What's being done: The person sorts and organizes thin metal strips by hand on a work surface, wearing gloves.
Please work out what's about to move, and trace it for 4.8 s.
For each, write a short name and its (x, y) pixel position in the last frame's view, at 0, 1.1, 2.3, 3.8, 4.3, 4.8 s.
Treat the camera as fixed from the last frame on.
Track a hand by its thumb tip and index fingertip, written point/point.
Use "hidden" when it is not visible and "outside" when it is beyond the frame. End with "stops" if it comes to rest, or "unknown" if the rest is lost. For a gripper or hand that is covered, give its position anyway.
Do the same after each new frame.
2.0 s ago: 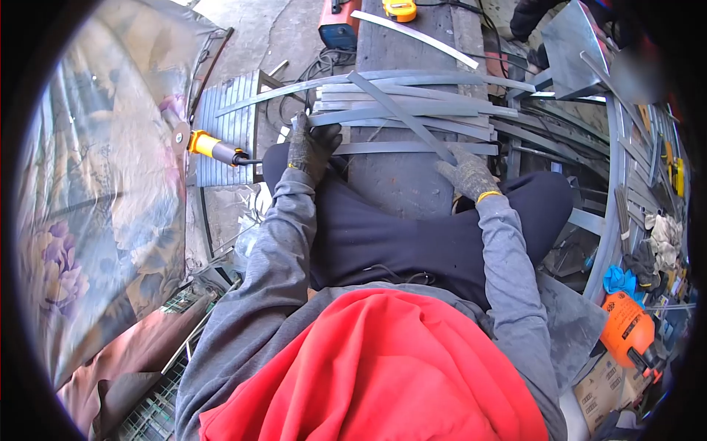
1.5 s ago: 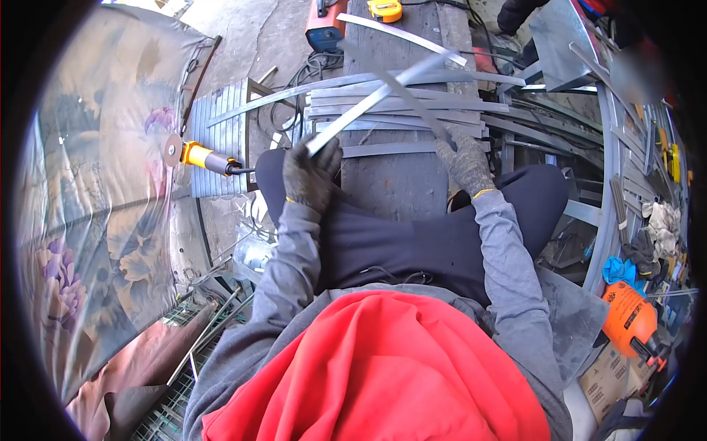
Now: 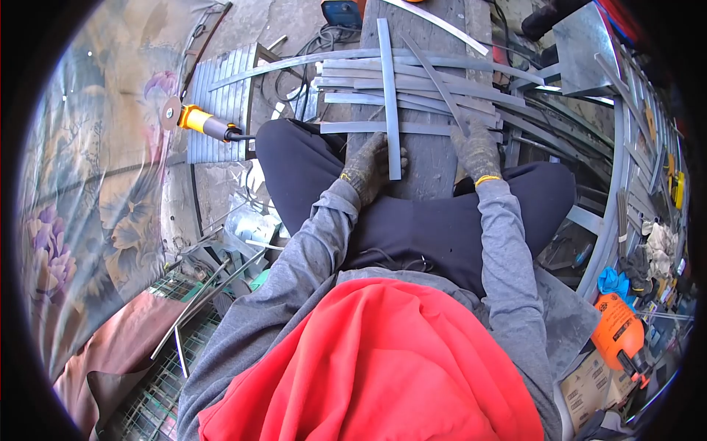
flat metal strip: (440, 88) (408, 97) (395, 96) stops
left hand: (379, 131)/(397, 143) (384, 144)/(391, 140) (394, 159)/(395, 154) (386, 149)/(391, 150) (386, 151)/(391, 152) (381, 144)/(386, 146)
right hand: (453, 131)/(466, 121) (404, 119)/(412, 99) (400, 118)/(403, 103) stops

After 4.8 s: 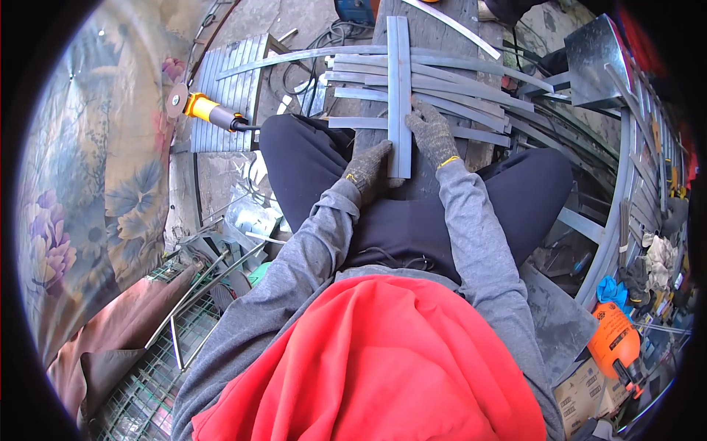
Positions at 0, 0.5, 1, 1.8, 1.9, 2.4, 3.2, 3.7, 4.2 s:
long thin metal strip: (419, 127) (419, 127) (419, 127) (419, 127) (419, 127) (419, 127) (421, 133) (429, 161) (432, 166)
left hand: (389, 141)/(393, 144) (400, 152)/(401, 151) stops
right hand: (407, 118)/(413, 101) (407, 118)/(413, 101) (409, 118)/(413, 101) (410, 117)/(415, 101) (410, 117)/(414, 102) (410, 117)/(415, 101) (440, 141)/(437, 128) (456, 170)/(456, 160) (457, 175)/(458, 166)

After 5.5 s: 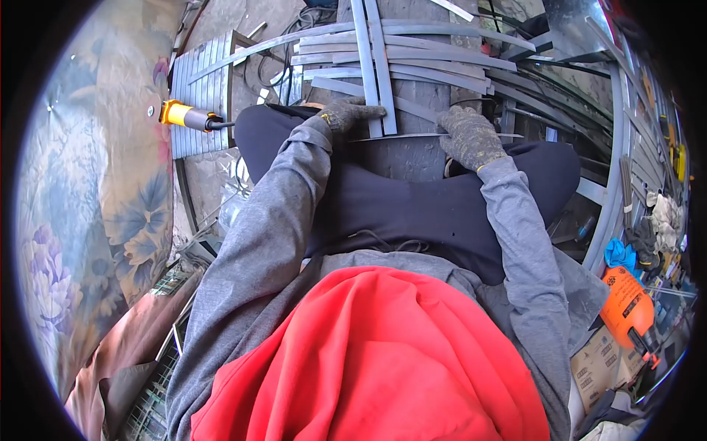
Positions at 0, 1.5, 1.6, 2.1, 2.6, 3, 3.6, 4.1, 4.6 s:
long thin metal strip: (420, 135) (412, 126) (413, 126) (412, 129) (404, 122) stops
flat metal strip: (389, 99) (389, 99) (389, 99) (389, 99) (389, 99) (405, 94) (462, 91) (461, 35) (408, 23)
left hand: (385, 111)/(384, 106) (354, 135)/(353, 124) (357, 134)/(356, 124) (356, 131)/(355, 122) (340, 127)/(340, 118) (334, 121)/(331, 112) (357, 100)/(348, 96) (333, 112)/(332, 98) (329, 119)/(326, 110)
right hand: (445, 139)/(443, 126) (436, 131)/(437, 117) (436, 130)/(438, 117) (425, 135)/(430, 125) (444, 115)/(452, 106) (459, 107)/(465, 103) (528, 115)/(535, 108) (518, 70)/(524, 65) (453, 67)/(458, 48)

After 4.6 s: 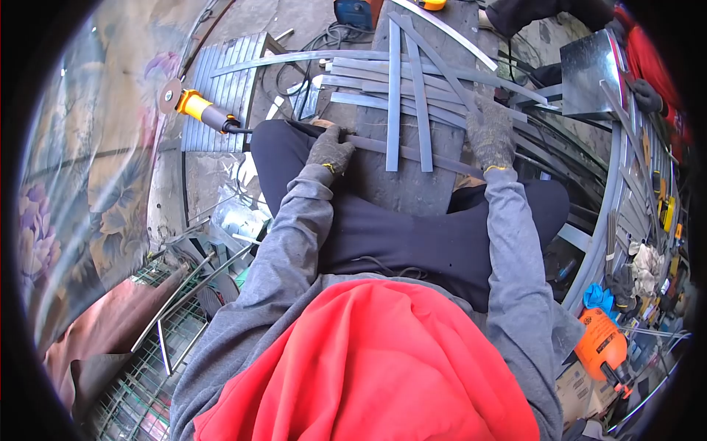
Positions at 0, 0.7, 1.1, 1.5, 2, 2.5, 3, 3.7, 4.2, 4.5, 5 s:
long thin metal strip: (413, 154) (424, 166) (428, 168) (432, 169) (427, 167) (424, 167) (424, 167) (424, 166) (424, 167) (429, 168) (429, 168)
flat metal strip: (444, 68) (458, 84) stops
left hand: (348, 144)/(345, 134) (365, 160)/(363, 153) (371, 159)/(367, 152) (375, 159)/(369, 152) (369, 164)/(367, 155) (366, 163)/(366, 157) (365, 163)/(365, 157) (365, 154)/(367, 151) stops
right hand: (473, 115)/(480, 97) (422, 178)/(433, 152) (411, 149)/(418, 129) (381, 141)/(403, 124) (375, 128)/(379, 132) (376, 129)/(377, 137) (376, 129)/(379, 133) (376, 129)/(379, 130) (381, 127)/(383, 127) (441, 151)/(444, 140) (429, 133)/(436, 130)

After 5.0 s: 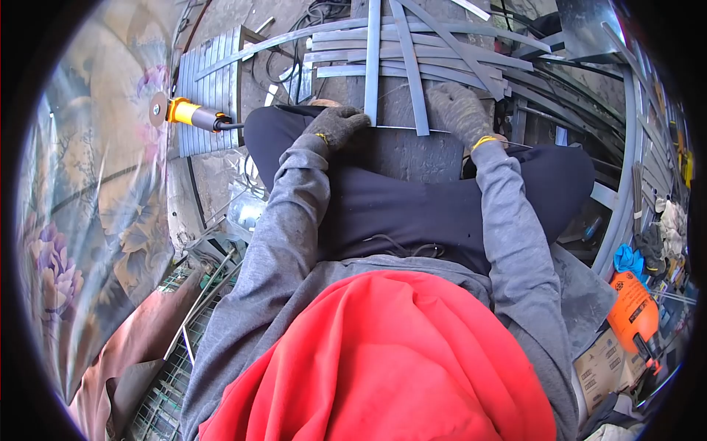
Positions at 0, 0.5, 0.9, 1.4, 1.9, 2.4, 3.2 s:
flat metal strip: (411, 60) (422, 55) (441, 44) (445, 51) stops
long thin metal strip: (434, 131) (430, 130) (430, 130) (433, 131) (434, 130) (421, 128) (413, 132)
right hand: (427, 93)/(435, 89) (421, 99)/(436, 83) (473, 77)/(483, 66) (519, 150)/(518, 123) (534, 107)/(536, 104) (491, 145)/(488, 132) (496, 148)/(497, 140)

